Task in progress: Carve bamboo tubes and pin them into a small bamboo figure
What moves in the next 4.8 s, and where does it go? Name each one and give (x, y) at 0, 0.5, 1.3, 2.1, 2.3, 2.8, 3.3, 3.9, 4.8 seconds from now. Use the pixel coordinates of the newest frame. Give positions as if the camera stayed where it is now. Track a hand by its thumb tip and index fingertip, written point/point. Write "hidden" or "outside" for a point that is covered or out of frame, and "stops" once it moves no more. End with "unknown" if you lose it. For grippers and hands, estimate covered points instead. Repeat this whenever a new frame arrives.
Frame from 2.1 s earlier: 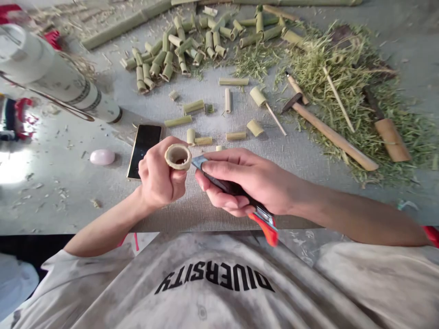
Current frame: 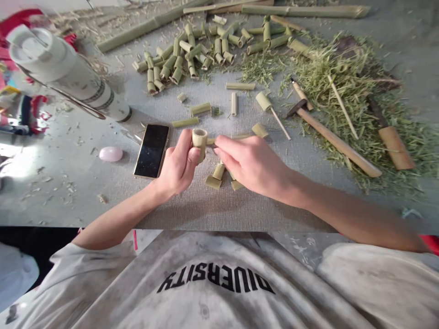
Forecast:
short pale bamboo tube: (200, 143) (202, 143) (198, 148) (197, 157) (197, 161) (199, 157) (204, 158) (204, 155) (203, 152)
red and black utility knife: (213, 145) (224, 158) (246, 183) (251, 157) (251, 151) (223, 157) (225, 164) (236, 129) (260, 153)
left hand: (199, 149)/(200, 151) (204, 148)/(199, 156) (200, 163)/(200, 144) (194, 165)/(204, 142) (193, 167)/(203, 147) (193, 151)/(213, 150) (200, 157)/(220, 152) (194, 149)/(219, 148) (200, 156)/(212, 150)
right hand: (217, 148)/(221, 162) (225, 144)/(228, 158) (211, 151)/(216, 174) (231, 119)/(239, 146) (232, 109)/(244, 139) (223, 158)/(222, 166) (222, 164)/(228, 169) (229, 141)/(234, 125) (221, 159)/(230, 161)

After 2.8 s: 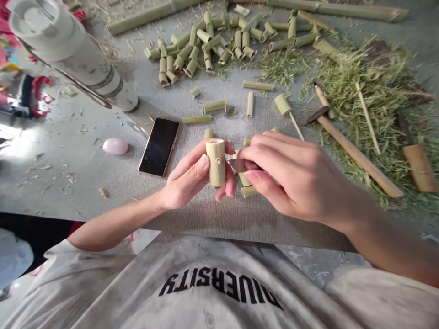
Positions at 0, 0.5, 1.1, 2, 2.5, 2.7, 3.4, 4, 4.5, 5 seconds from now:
short pale bamboo tube: (216, 163) (221, 164) (222, 161) (218, 156) (218, 154) (219, 152) (221, 149) (220, 154) (217, 161) (218, 163)
red and black utility knife: (244, 165) (243, 173) (261, 136) (283, 164) (238, 160) (236, 161) (236, 159) (236, 161) (230, 169) (234, 172)
left hand: (212, 156)/(231, 156) (218, 163)/(238, 159) (212, 153)/(237, 155) (215, 161)/(227, 154) (219, 163)/(227, 150) (218, 164)/(227, 146) (222, 160)/(227, 144) (222, 166)/(228, 147) (221, 174)/(229, 150) (220, 176)/(224, 151)
right hand: (245, 168)/(240, 174) (242, 174)/(245, 178) (252, 148)/(258, 130) (239, 166)/(247, 169) (237, 164)/(243, 176) (231, 163)/(241, 186) (235, 161)/(237, 178) (233, 163)/(239, 185) (236, 166)/(237, 183) (232, 169)/(241, 184)

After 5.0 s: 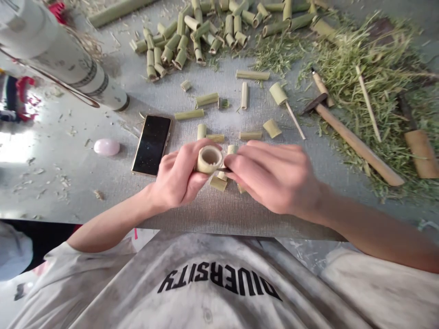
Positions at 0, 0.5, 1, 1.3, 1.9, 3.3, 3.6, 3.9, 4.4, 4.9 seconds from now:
short pale bamboo tube: (209, 160) (211, 150) (203, 152) (216, 152) (218, 170) (216, 149) (212, 187) (198, 146) (213, 176) (215, 180)
red and black utility knife: (226, 169) (226, 160) (224, 160) (314, 146) (270, 214) (233, 155) (273, 236) (300, 174) (287, 133) (284, 134)
left hand: (210, 173)/(215, 147) (211, 165)/(222, 146) (206, 164)/(210, 151) (221, 142)/(209, 164) (216, 181)/(224, 157) (220, 154)/(217, 154) (214, 185)/(217, 168) (190, 142)/(213, 144) (200, 163)/(228, 174) (205, 166)/(231, 181)
right hand: (222, 166)/(234, 180) (224, 159)/(238, 180) (225, 161)/(231, 180) (243, 149)/(238, 149) (225, 166)/(223, 204) (229, 155)/(240, 173) (220, 182)/(232, 228) (273, 140)/(269, 169) (270, 133)/(282, 140) (268, 137)/(277, 137)

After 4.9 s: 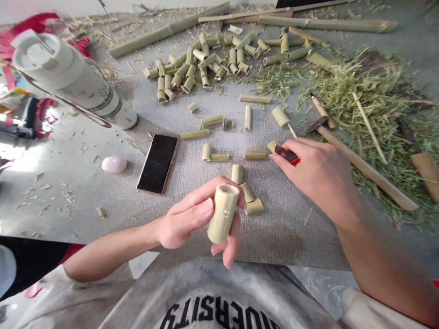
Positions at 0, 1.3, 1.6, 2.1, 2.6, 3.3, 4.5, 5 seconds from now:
short pale bamboo tube: (223, 213) (198, 176) (200, 173) (198, 174) (198, 172) (200, 172) stops
red and black utility knife: (287, 155) (302, 176) stops
long thin bamboo skewer: (370, 128) (386, 127) outside (213, 146) (203, 148) (198, 142) (186, 143) (187, 139)
wooden-handled hammer: (364, 164) (364, 164) (364, 164) (364, 164) (364, 164) (364, 164) (364, 164) (354, 161)
left hand: (213, 198)/(239, 212) (202, 176)/(202, 172) (206, 176)/(207, 170) (198, 175)/(204, 174) (198, 174)/(201, 176) (199, 173)/(202, 175) (207, 169)/(214, 172) (207, 169)/(214, 172)
right hand: (272, 158)/(280, 158) (385, 109)/(368, 116) (420, 70)/(391, 95) (179, 170)/(207, 183) (176, 173)/(197, 176) (181, 166)/(195, 174) (278, 144)/(278, 149) (353, 174)/(371, 178)

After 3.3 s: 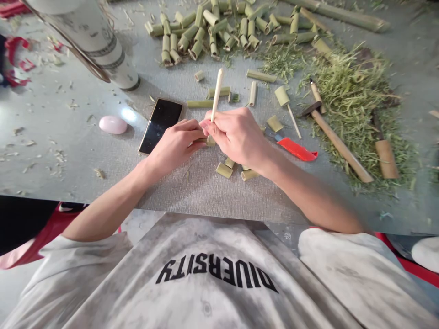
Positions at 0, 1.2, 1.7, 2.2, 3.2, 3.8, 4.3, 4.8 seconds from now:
long thin bamboo skewer: (216, 99) (209, 112) (211, 111) (209, 110) (209, 116) (211, 116) (210, 124) (209, 124)
wooden-handled hammer: (339, 143) (339, 143) (339, 139) (394, 93) (398, 39) (360, 62) hidden (343, 94)
left hand: (205, 141)/(206, 144) (215, 134)/(219, 141) (215, 134)/(219, 141) (216, 134)/(218, 142) (215, 135)/(218, 142) (216, 143)/(219, 138) (213, 145)/(217, 139) (213, 145)/(217, 139)
right hand: (200, 120)/(205, 136) (284, 113)/(282, 121) (337, 149)/(348, 154) (415, 119)/(432, 141) unknown

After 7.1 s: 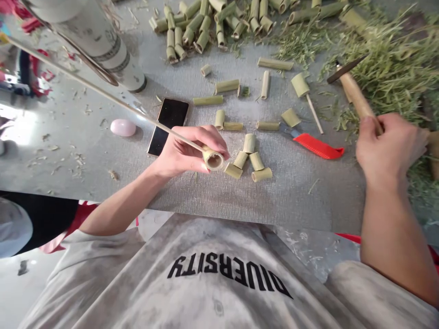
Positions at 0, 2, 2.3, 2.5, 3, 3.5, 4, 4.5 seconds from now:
short pale bamboo tube: (213, 159) (209, 142) (209, 142) (210, 143) (213, 153) (244, 211) (233, 167) (234, 126)
long thin bamboo skewer: (106, 94) (220, 113) (220, 114) (219, 118) (126, 150) (74, 220) (93, 156) (300, 148)
wooden-handled hammer: (364, 108) hidden hidden outside (386, 118) (381, 120) (381, 121) hidden
left hand: (214, 172)/(215, 156) (215, 147)/(217, 143) (215, 146)/(217, 143) (215, 147)/(217, 142) (224, 173)/(222, 144) (244, 226)/(248, 200) (248, 184)/(239, 161) (239, 136)/(240, 128)

